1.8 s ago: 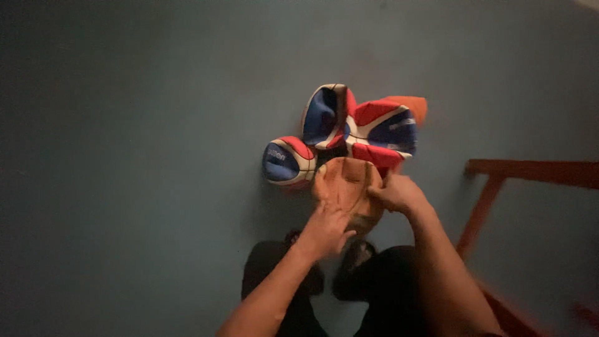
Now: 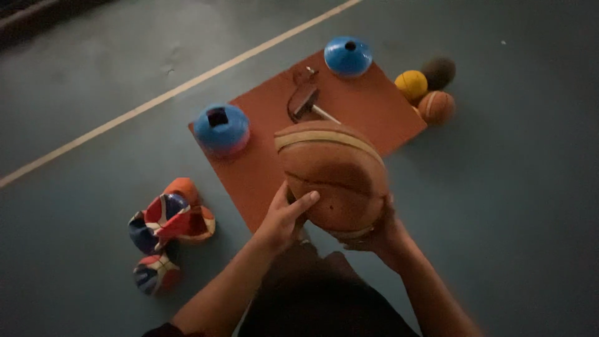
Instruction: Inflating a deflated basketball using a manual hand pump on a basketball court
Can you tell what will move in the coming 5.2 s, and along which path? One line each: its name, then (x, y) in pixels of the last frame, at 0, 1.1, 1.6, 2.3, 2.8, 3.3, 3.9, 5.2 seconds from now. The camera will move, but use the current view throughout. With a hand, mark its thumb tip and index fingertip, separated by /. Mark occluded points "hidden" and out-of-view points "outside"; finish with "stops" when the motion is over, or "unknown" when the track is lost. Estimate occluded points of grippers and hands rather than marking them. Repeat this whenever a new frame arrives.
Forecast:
deflated brown basketball: (332, 180) (298, 165) (284, 153) (289, 144) (294, 147) (295, 156) (288, 135) (288, 129)
silver and black hand pump with hose: (326, 115) (326, 115) (326, 115) (326, 115) (326, 115) (338, 110) (329, 107) (332, 114)
left hand: (327, 194)/(305, 168) (289, 166)/(284, 174) (274, 153)/(265, 167) (280, 147)/(278, 157) (285, 150)/(282, 158) (284, 163)/(284, 169) (272, 133)/(272, 142) (278, 134)/(278, 144)
right hand: (390, 193)/(365, 192) (330, 96)/(330, 93) (309, 81)/(316, 76) (298, 84)/(305, 78) (295, 86)/(301, 81) (330, 98)/(331, 85) (332, 100)/(333, 91) (291, 133)/(300, 132)

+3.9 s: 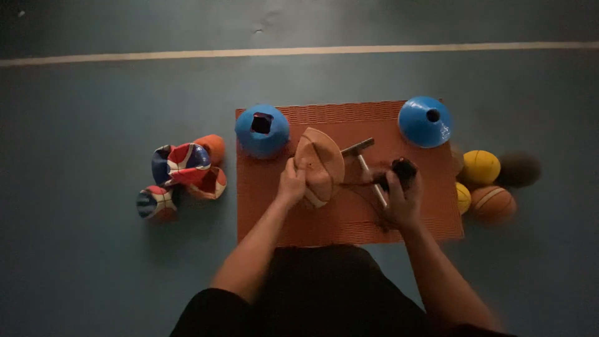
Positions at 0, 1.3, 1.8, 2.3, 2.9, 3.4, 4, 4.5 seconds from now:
left hand: (304, 159)/(301, 164) (310, 163)/(306, 168) (314, 165)/(310, 174) (311, 166)/(313, 175) (311, 173)/(312, 180) (311, 172)/(314, 180) stops
right hand: (381, 170)/(387, 161) (323, 170)/(333, 171) (322, 180)/(331, 173) (319, 182)/(327, 169) (319, 188)/(326, 178) (319, 189)/(327, 181) (320, 187)/(328, 174) (318, 188)/(325, 179)

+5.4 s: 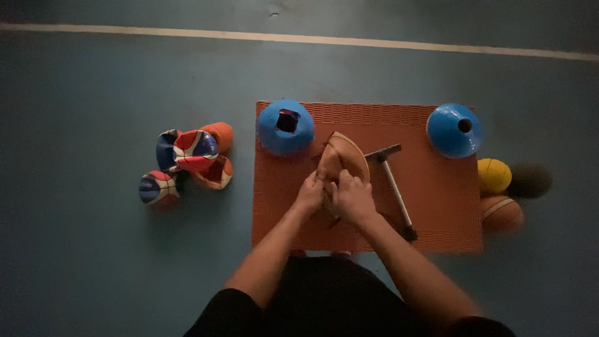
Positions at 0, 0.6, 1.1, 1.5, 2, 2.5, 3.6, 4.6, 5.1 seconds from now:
deflated brown basketball: (343, 167) (343, 166) (343, 166) (344, 166) (335, 169) (366, 194) stops
silver and black hand pump with hose: (396, 192) (396, 192) (396, 192) (396, 192) (385, 181) (414, 182) (395, 195) (366, 210) (384, 238)
left hand: (324, 167)/(330, 181) (322, 169)/(326, 184) (325, 168)/(329, 183) (327, 168)/(329, 184) (309, 173)/(301, 163) (363, 160)/(350, 129) (316, 178)/(308, 175) (259, 191)/(261, 184) (299, 211)/(300, 205)
right hand: (332, 185)/(344, 171) (331, 185)/(341, 180) (332, 185)/(344, 176) (332, 185)/(348, 171) (389, 214)/(398, 214) (419, 205)/(423, 190) (441, 188)/(441, 172) (463, 198)/(460, 191) (452, 215)/(451, 222)

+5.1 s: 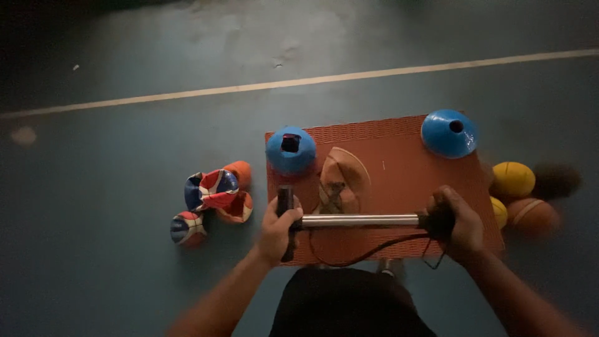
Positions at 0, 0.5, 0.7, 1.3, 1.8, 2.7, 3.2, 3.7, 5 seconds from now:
silver and black hand pump with hose: (363, 221) (349, 208) (359, 206) (377, 211) (383, 169) (398, 171) stops
left hand: (295, 210)/(296, 206) (247, 201)/(250, 194) (274, 200)/(276, 194) (314, 196)/(307, 191) (285, 162)/(286, 156) (339, 192)/(330, 180) (342, 190)/(333, 181) (342, 194)/(335, 179) (337, 195)/(331, 182)
right hand: (438, 200)/(437, 206) (465, 197)/(461, 192) (462, 186)/(456, 190) (446, 195)/(452, 198) (445, 199)/(441, 201) (429, 206)/(438, 205) (348, 197)/(355, 193) (348, 194)/(353, 189) (347, 198)/(349, 189)

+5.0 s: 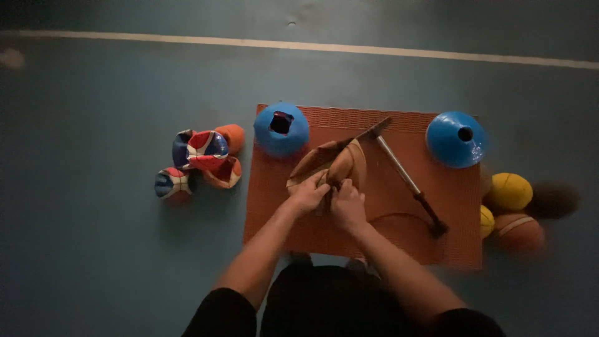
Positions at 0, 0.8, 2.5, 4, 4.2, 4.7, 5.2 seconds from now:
deflated brown basketball: (329, 170) (336, 175) (358, 190) stops
silver and black hand pump with hose: (403, 174) (404, 175) (386, 203) (403, 233) (417, 233) (418, 228) (408, 195)
left hand: (332, 186)/(327, 172) (329, 192)/(317, 168) (274, 180)/(276, 175) (276, 219)/(277, 206) (307, 219)/(304, 210) (318, 218)/(318, 211) (303, 179)/(326, 152)
right hand: (341, 191)/(345, 182) (428, 216)/(445, 216) (526, 202)/(519, 193) (585, 196)/(578, 215) (564, 188)/(550, 205) (522, 206)/(518, 191) (501, 228)/(507, 226)

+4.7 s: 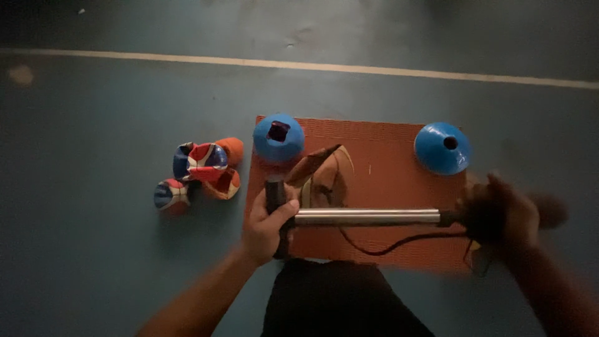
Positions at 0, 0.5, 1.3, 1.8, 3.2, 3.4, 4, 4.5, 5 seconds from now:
deflated brown basketball: (322, 181) (322, 181) (332, 186) (334, 184) (337, 179) (339, 179) (333, 193) (337, 193) (337, 188)
silver and black hand pump with hose: (379, 217) (378, 195) (387, 182) (386, 181) (391, 175) stops
left hand: (290, 205)/(290, 199) (276, 169)/(299, 149) (323, 217)/(321, 196) (332, 217)/(322, 196) (337, 176)/(320, 183) (333, 171)/(321, 180) (314, 206)/(302, 195) (314, 204)/(306, 189) (313, 196)/(308, 177)
right hand: (477, 205)/(475, 192) (473, 233)/(478, 231) (420, 219)/(421, 229) (413, 215)/(427, 218) (335, 205)/(356, 191) (338, 216)/(370, 174) (362, 214)/(373, 163) (365, 210)/(358, 185) (364, 203)/(364, 200)

